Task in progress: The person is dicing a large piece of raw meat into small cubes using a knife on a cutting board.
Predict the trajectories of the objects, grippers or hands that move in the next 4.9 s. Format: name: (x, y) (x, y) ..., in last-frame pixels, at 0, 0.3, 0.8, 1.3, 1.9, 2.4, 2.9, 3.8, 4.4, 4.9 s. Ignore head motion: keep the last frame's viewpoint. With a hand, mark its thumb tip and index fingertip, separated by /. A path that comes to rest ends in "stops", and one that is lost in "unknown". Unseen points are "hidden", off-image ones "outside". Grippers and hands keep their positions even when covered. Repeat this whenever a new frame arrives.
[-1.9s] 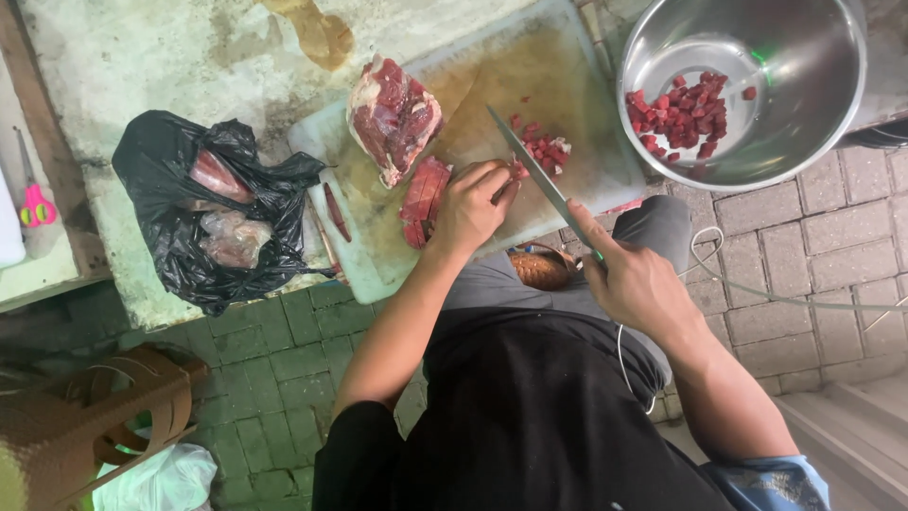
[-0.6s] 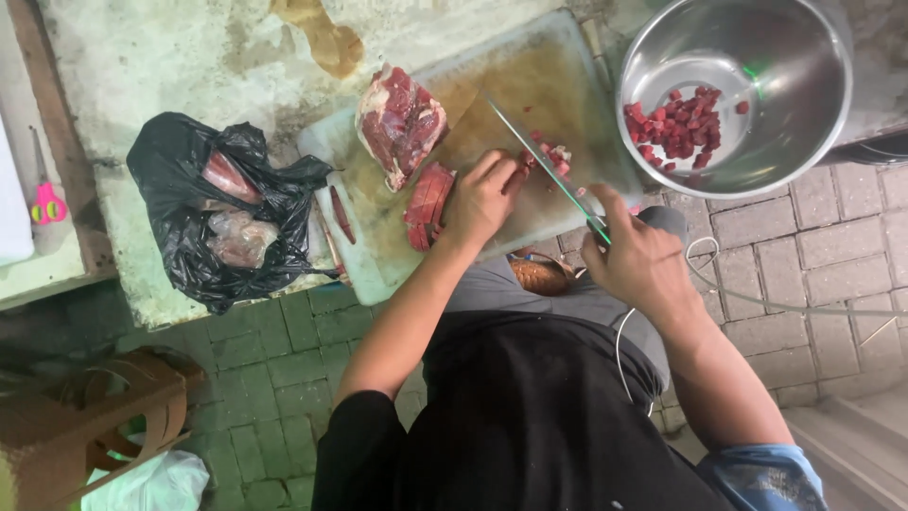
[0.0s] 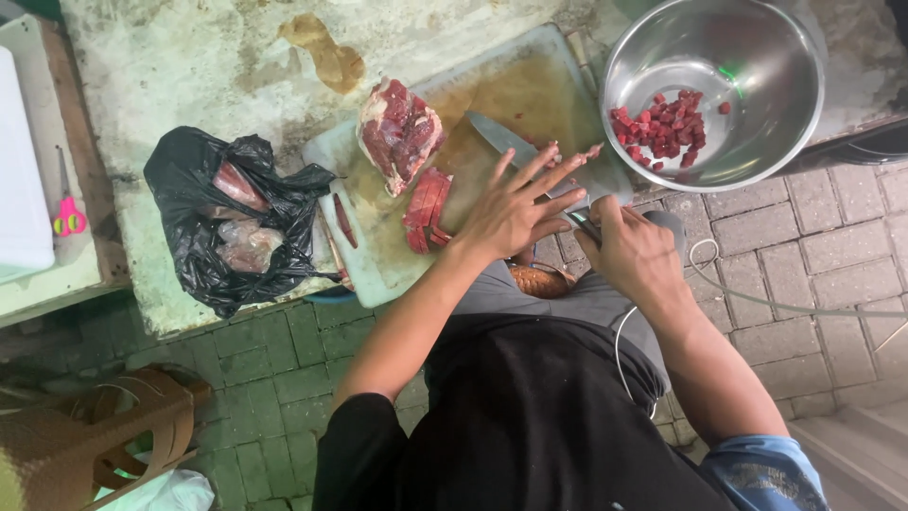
large kitchen knife: (548, 179) (566, 196) (640, 265) (588, 230) (538, 212) (628, 245) (716, 266) (647, 241) (567, 218) (587, 217)
handful of diced meat: (550, 160) (545, 151) (537, 157) (545, 157) (534, 151) (636, 51) (744, 109) hidden hidden hidden
flat slab of red meat sliced into strips: (427, 209) (427, 209) (427, 209) (427, 209) (427, 209) (427, 209) (427, 209) (427, 209) (418, 214) (454, 196)
left hand: (572, 219)/(581, 188) (564, 202)/(565, 167) (516, 150)/(526, 148) (555, 139)/(529, 112) (534, 136)/(527, 112) (637, 3)/outside (797, 42)/(758, 67) (509, 152)/(508, 114) (430, 245)/(393, 206) (453, 213)/(435, 187)
right hand: (580, 237)/(603, 219) (595, 246)/(619, 236) (661, 314)/(660, 290) (602, 272)/(595, 251) (532, 244)/(534, 225) (617, 318)/(631, 281) (674, 343)/(701, 324) (648, 312)/(650, 281) (571, 285)/(578, 254) (581, 284)/(590, 255)

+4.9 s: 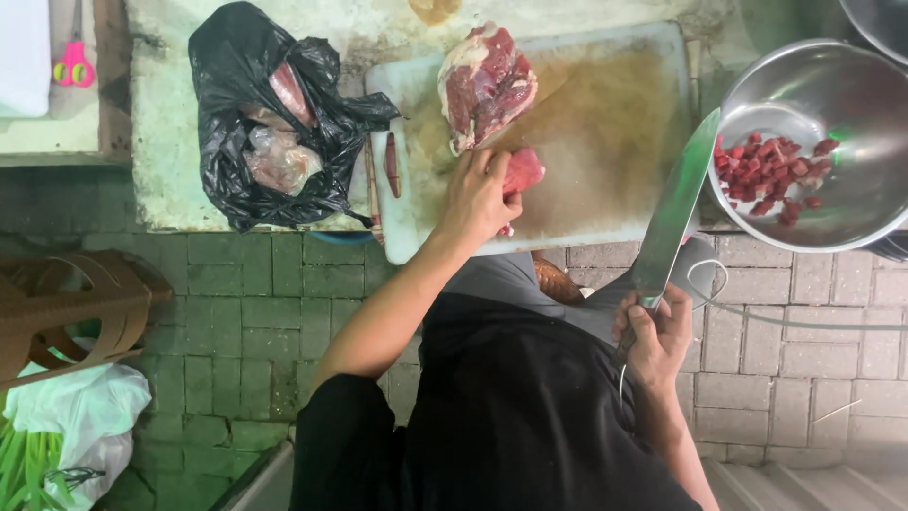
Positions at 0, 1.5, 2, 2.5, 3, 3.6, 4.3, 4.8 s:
large kitchen knife: (663, 241) (670, 244) (653, 244) (658, 247) (655, 244) (624, 245) (632, 241) (618, 259)
flat slab of red meat sliced into strips: (518, 176) (585, 151) (586, 154) (593, 146) (594, 153) (592, 149) (600, 145) (593, 152)
left hand: (515, 195)/(507, 162) (571, 194)/(592, 184) (565, 208)/(570, 197) (619, 172)/(611, 182) (578, 175)/(606, 176) (578, 189)/(584, 181) (584, 184)/(586, 179) (592, 137)/(606, 99)
right hand: (634, 306)/(652, 281) (650, 315)/(667, 290) (636, 306)/(655, 281) (643, 308)/(660, 284) (640, 306)/(657, 282) (632, 312)/(641, 268) (639, 318)/(645, 266) (632, 313)/(634, 264)

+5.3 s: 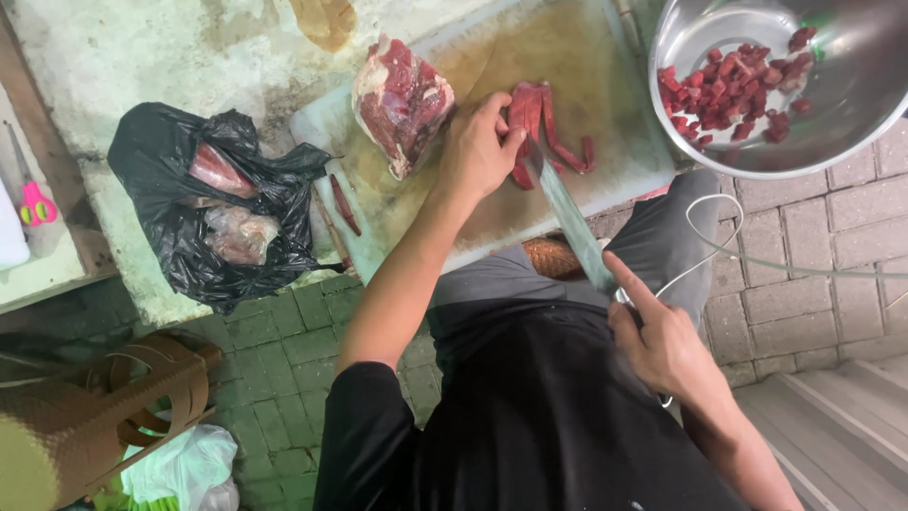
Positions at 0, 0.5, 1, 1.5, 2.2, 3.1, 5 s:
large kitchen knife: (583, 244) (586, 241) (580, 234) (562, 197) (522, 118) (548, 123) (542, 115)
flat slab of red meat sliced into strips: (533, 131) (531, 128) (533, 140) (534, 137) (534, 134) (528, 142) (517, 165)
left hand: (521, 128)/(513, 101) (521, 131)/(502, 124) (524, 149)/(509, 139) (523, 149)/(510, 140) (518, 146)/(507, 137) (526, 144)/(504, 136) (412, 253)/(425, 223)
right hand: (617, 308)/(608, 249) (620, 315)/(610, 254) (612, 308)/(600, 252) (597, 276)/(579, 223) (547, 196)/(531, 137) (568, 183)/(561, 113) unknown

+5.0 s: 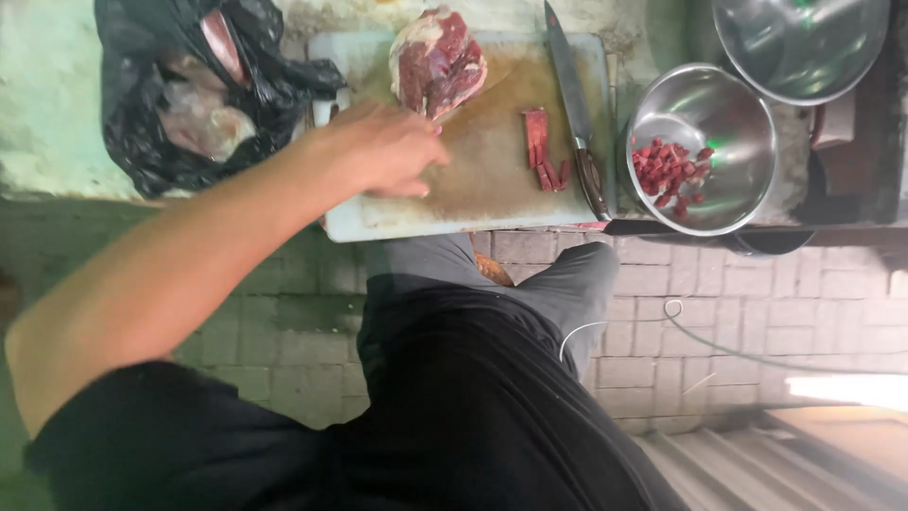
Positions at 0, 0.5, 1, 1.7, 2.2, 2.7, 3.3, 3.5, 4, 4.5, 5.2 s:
large kitchen knife: (576, 114) (576, 114) (587, 116) (688, 384) (584, 214) (570, 197) (563, 179) (570, 169) (568, 192) (550, 132) (566, 143)
flat slab of red meat sliced into strips: (541, 149) (538, 162) (546, 175) (530, 169) (531, 174) (537, 167) stops
left hand: (418, 196)/(437, 175) (507, 148)/(560, 154) (546, 197)/(538, 179) (524, 208)/(537, 157) (535, 189)/(533, 160) (535, 177)/(537, 170) stops

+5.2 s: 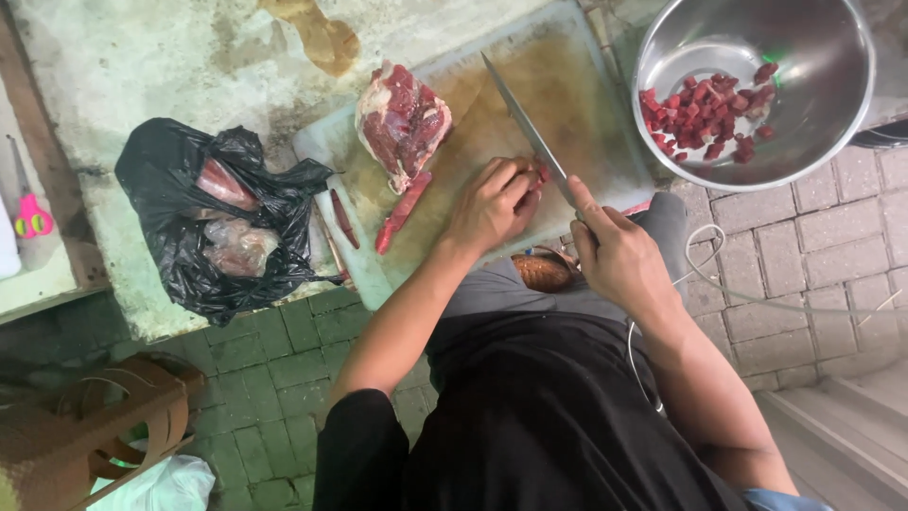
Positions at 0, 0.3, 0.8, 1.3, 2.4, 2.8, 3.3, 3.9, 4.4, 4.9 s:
large kitchen knife: (546, 156) (556, 204) (525, 157) (542, 175) (555, 208) (552, 185) (558, 183) (558, 162) (571, 160) (578, 195)
flat slab of red meat sliced into strips: (526, 186) (521, 196) (521, 192) (519, 196) (518, 193) (508, 202) (506, 215) (526, 176) (526, 179) (534, 178)
left hand: (537, 185)/(534, 182) (536, 185)/(532, 186) (532, 179)/(529, 185) (537, 188)/(531, 183) (530, 181)/(526, 186) (511, 209)/(505, 192) (510, 214)/(507, 211) (530, 183)/(527, 170) (547, 174)/(537, 160) (546, 172)/(545, 171)
right hand: (578, 229)/(568, 183) (585, 264)/(573, 221) (558, 221)/(542, 183) (569, 230)/(558, 193) (587, 269)/(575, 224) (581, 246)/(570, 201) (583, 239)/(572, 196) (584, 223)/(570, 180) (605, 238)/(597, 190) (602, 259)/(597, 208)

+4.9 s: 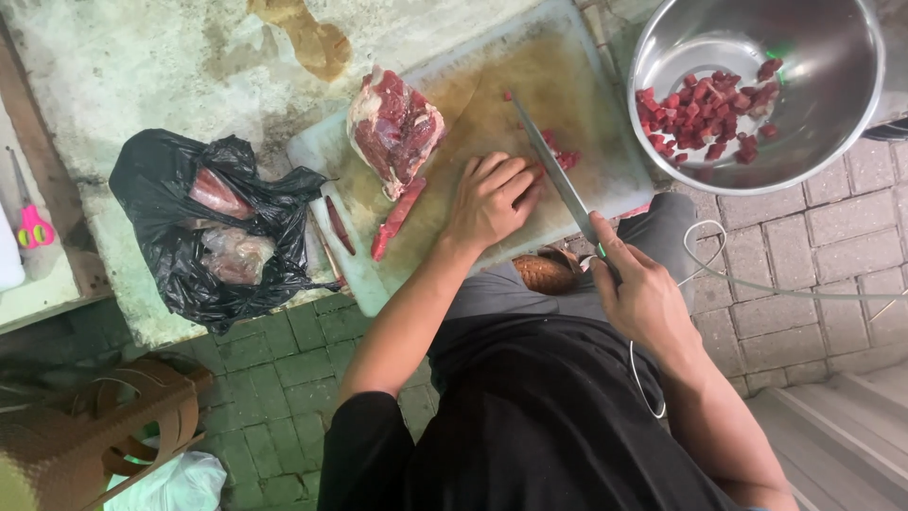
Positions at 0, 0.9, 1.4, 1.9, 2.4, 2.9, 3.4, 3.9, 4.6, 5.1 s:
large kitchen knife: (572, 202) (550, 129) (572, 189) (560, 208) (526, 158) (548, 206) (546, 205) (531, 164) (549, 206) (526, 152)
flat slab of red meat sliced into strips: (526, 185) (529, 175) (517, 181) (514, 188) (511, 188) (511, 192) (509, 193) (515, 186) (508, 189) (508, 193)
left hand: (539, 177)/(537, 177) (535, 175)/(530, 170) (525, 182)/(520, 170) (522, 180)/(516, 183) (522, 180)/(520, 182) (519, 188)/(516, 187) (520, 188)/(517, 186) (523, 188)/(519, 181) (520, 181)/(516, 186) (520, 193)/(513, 182)
right hand: (597, 266)/(591, 215) (581, 203)/(574, 151) (599, 254)/(592, 207) (597, 268)/(580, 223) (559, 214)/(546, 174) (580, 267)/(568, 223) (576, 258)/(558, 220) (570, 236)/(556, 191) (575, 264)/(562, 225) (563, 219)/(551, 172)

